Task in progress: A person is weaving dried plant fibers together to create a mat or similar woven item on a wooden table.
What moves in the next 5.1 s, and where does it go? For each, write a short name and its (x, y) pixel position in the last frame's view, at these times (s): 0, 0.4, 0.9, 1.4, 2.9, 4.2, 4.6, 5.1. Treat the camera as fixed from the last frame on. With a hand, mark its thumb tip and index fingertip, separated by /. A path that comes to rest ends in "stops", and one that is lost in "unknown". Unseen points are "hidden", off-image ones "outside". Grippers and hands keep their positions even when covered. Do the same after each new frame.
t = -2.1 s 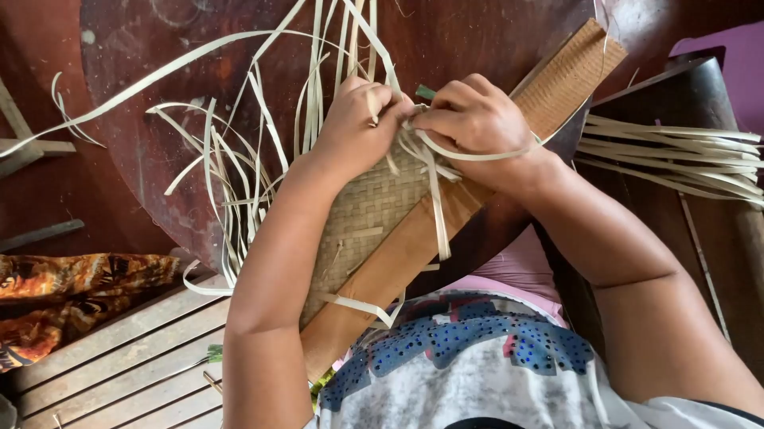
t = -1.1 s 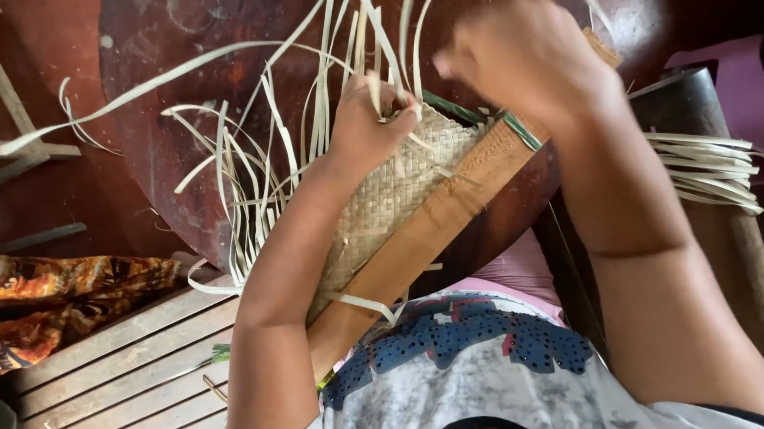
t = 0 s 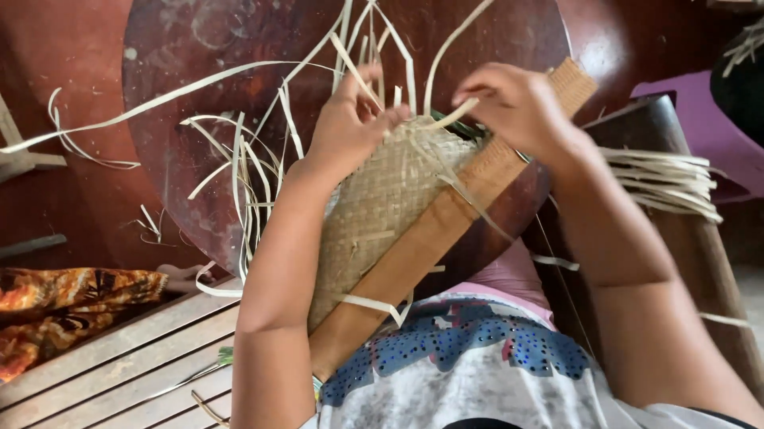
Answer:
left hand: (409, 110)/(384, 78) (397, 126)/(397, 111) (399, 130)/(397, 121) (404, 133)/(403, 124) (409, 129)/(402, 126) (406, 131)/(408, 128) (401, 138)/(404, 131) (398, 140)/(403, 126)
right hand: (461, 109)/(462, 102) (409, 128)/(397, 87) (410, 129)/(401, 90) (411, 129)/(402, 93) (424, 117)/(408, 102) (416, 127)/(398, 101) (414, 145)/(393, 99) (413, 134)/(394, 100)

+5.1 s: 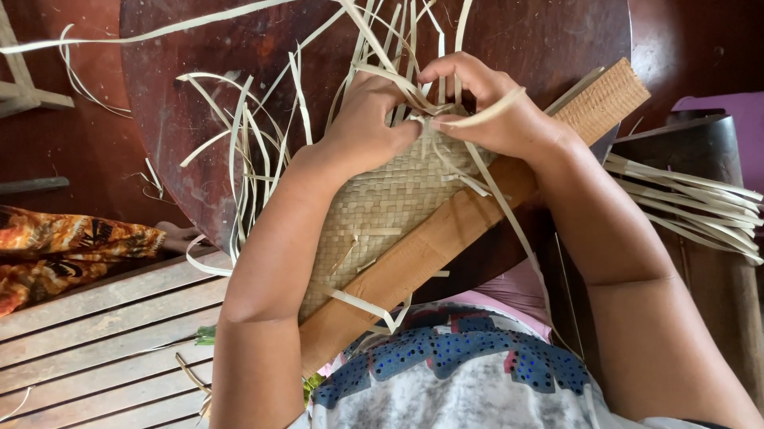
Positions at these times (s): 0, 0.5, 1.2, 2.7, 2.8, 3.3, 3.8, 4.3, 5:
left hand: (421, 125)/(427, 109) (430, 119)/(431, 110) (428, 110)/(430, 109) (445, 115)/(434, 108) (451, 111)/(438, 109) (443, 119)/(434, 107) (441, 114)/(445, 101) (437, 91)/(430, 84) (426, 118)/(371, 27)
right hand: (438, 121)/(422, 79) (439, 123)/(428, 89) (443, 114)/(426, 80) (453, 104)/(436, 58) (454, 104)/(436, 55) (449, 106)/(444, 64) (452, 94)/(446, 74) (442, 104)/(448, 101) (437, 90)/(423, 66)

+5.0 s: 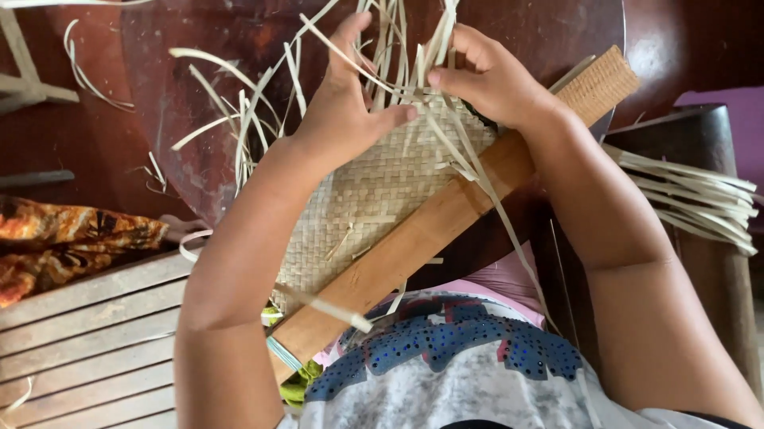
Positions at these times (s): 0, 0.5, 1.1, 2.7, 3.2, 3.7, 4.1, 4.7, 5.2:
left hand: (417, 107)/(362, 16) (404, 92)/(403, 85) (401, 119)/(411, 114) (399, 117)/(415, 101) (402, 115)/(410, 112) (397, 108)/(368, 129) (395, 116)/(389, 129) (379, 120)/(397, 125) (399, 125)/(402, 119)
right hand: (426, 79)/(413, 55) (428, 97)/(414, 72) (430, 101)/(411, 74) outside/(761, 235) unknown

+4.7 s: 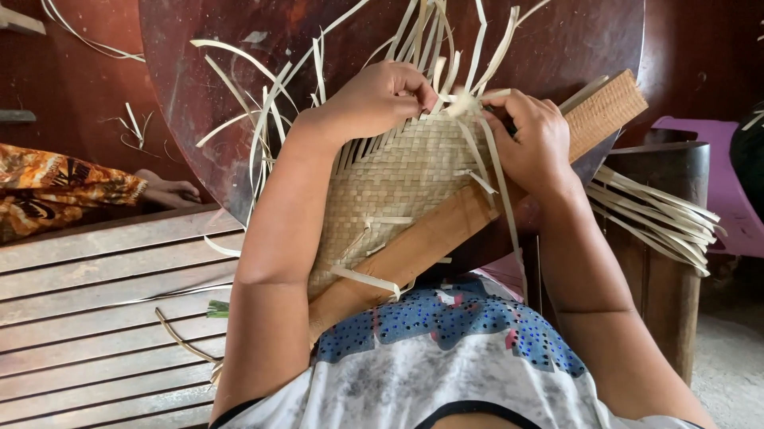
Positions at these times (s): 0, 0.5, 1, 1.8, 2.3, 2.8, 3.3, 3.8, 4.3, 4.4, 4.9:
woven fiber mat tied to a wooden slat: (400, 191) (400, 191) (403, 189) (403, 186) (390, 184) (391, 179) (437, 68) (404, 93) (431, 170) (428, 164) (430, 179)
left hand: (411, 109)/(429, 117) (432, 117)/(435, 111) (447, 114)/(437, 118) (436, 104)/(434, 100) (438, 250)/(473, 199) (451, 232)/(475, 139) outside (331, 134)/(335, 93) (381, 233)/(394, 237) (376, 279)/(382, 287) (319, 131)/(307, 138)
right hand: (484, 112)/(484, 102) (486, 110)/(486, 99) (485, 110)/(484, 98) (540, 92)/(550, 84) (547, 214)/(559, 168) (612, 231)/(668, 172) (504, 323)/(545, 257) (553, 207)/(600, 152) (592, 250)/(611, 194) (588, 242)/(609, 197) outside/(619, 386)

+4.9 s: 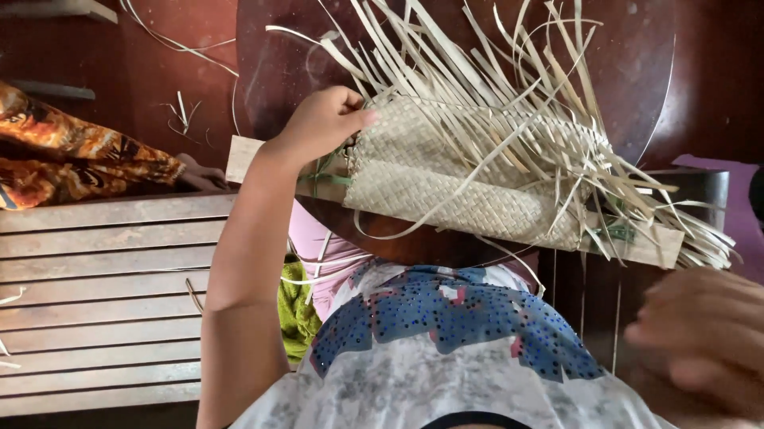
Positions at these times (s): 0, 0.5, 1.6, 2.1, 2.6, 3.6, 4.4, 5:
woven fiber mat tied to a wooden slat: (468, 173) (471, 190) (541, 114) (527, 123) (521, 125) (535, 121) (543, 118) (539, 124)
left hand: (377, 121)/(364, 127) (355, 166)/(352, 157) (407, 148)/(414, 144) (401, 139)/(407, 141) (428, 135)/(420, 137) (442, 154)/(436, 136) (440, 163)/(434, 148) (437, 154)/(418, 169)
right hand: (660, 377)/(632, 339) (475, 347)/(456, 333) (494, 236)/(494, 202) (555, 174)/(508, 156) (646, 141)/(642, 120) (434, 107)/(445, 98) (442, 137)/(439, 132) (430, 143)/(441, 150)

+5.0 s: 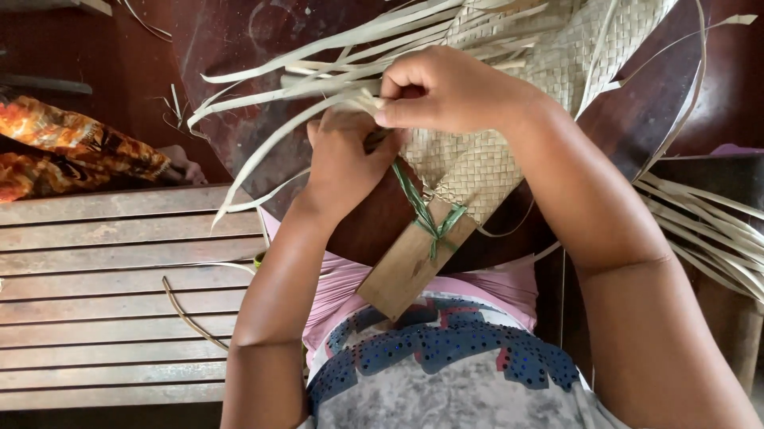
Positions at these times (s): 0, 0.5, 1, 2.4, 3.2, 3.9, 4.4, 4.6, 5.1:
left hand: (400, 135)/(379, 153) (402, 134)/(377, 139) (398, 132)/(387, 127) (390, 128)/(392, 125) (388, 130)/(396, 132) (396, 130)/(380, 158) (398, 130)/(386, 154) (393, 129)/(360, 157) (381, 125)/(355, 142)
right hand: (380, 117)/(395, 126) (352, 43)/(372, 50) (400, 108)/(411, 111) (392, 88)/(407, 100) (401, 116)/(401, 110) (411, 129)/(422, 132) (406, 124)/(430, 134) (431, 111)/(449, 124) (406, 127)/(405, 131)

